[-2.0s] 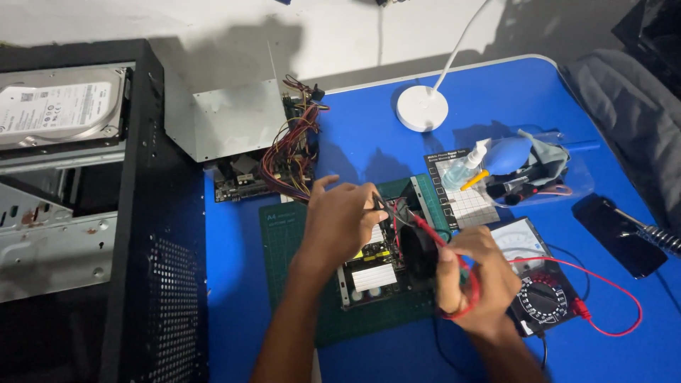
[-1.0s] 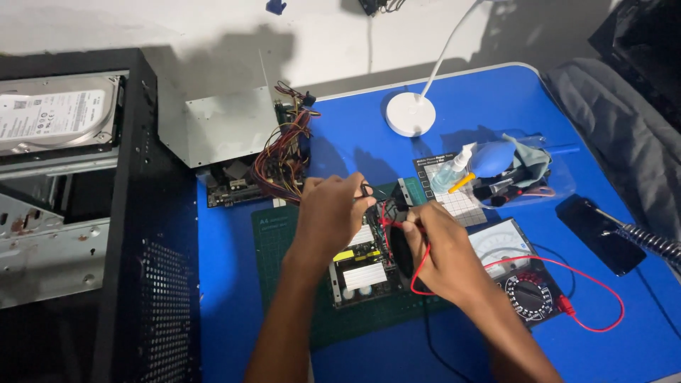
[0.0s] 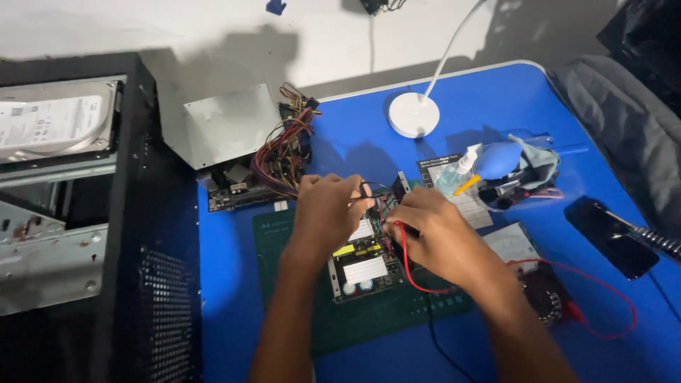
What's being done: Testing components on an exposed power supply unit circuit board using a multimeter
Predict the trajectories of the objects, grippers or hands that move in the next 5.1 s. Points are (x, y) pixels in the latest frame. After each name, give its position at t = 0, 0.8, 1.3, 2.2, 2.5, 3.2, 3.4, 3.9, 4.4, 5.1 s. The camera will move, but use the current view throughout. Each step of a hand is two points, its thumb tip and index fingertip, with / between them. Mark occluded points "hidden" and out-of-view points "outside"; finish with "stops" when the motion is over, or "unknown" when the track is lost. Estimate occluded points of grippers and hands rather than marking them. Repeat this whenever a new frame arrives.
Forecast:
left hand: (365, 205)/(362, 185) (368, 206)/(363, 192) (366, 212)/(364, 205) (367, 213)/(363, 197) (367, 212)/(362, 196) (365, 210)/(362, 194) (365, 212)/(363, 202) (364, 211)/(364, 203) (364, 214)/(362, 205) (367, 214)/(365, 200)

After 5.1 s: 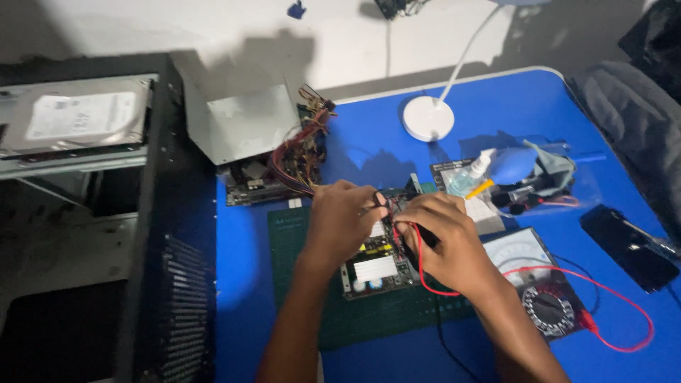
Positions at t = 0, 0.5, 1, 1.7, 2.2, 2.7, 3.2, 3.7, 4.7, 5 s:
left hand: (379, 213)/(378, 200) (381, 211)/(357, 140) (374, 208)/(336, 140) (382, 210)/(384, 183) (380, 212)/(382, 190) (379, 213)/(380, 205) (382, 214)/(379, 213) (380, 212)/(375, 209) (380, 211)/(378, 191) (379, 213)/(381, 189)
right hand: (400, 223)/(394, 223) (402, 228)/(390, 202) (400, 228)/(391, 212) (410, 220)/(400, 220) stops

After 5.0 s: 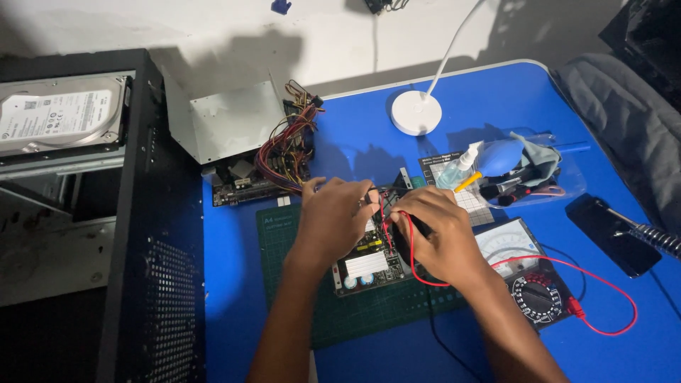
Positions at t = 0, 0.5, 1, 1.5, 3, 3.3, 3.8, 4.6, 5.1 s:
left hand: (369, 208)/(369, 184) (373, 208)/(377, 187) (372, 208)/(378, 190) (371, 209)/(385, 192) (378, 207)/(380, 196) (377, 208)/(381, 200) (378, 207)/(378, 199) stops

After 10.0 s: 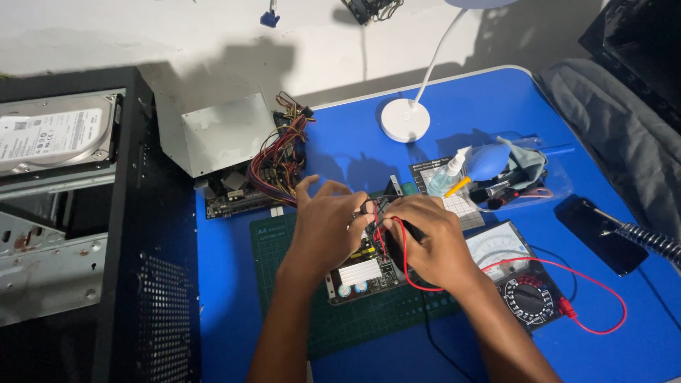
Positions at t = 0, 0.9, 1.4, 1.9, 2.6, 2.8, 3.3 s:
left hand: (365, 221)/(367, 206) (366, 220)/(368, 205) (366, 220)/(369, 210) (366, 224)/(366, 210) (367, 223)/(365, 204) (367, 223)/(367, 211) (369, 225)/(362, 223)
right hand: (388, 221)/(380, 219) (390, 218)/(380, 219) (392, 218)/(382, 221) (394, 216)/(390, 229) (396, 211)/(393, 221) (399, 210)/(396, 218) (390, 221)/(391, 230)

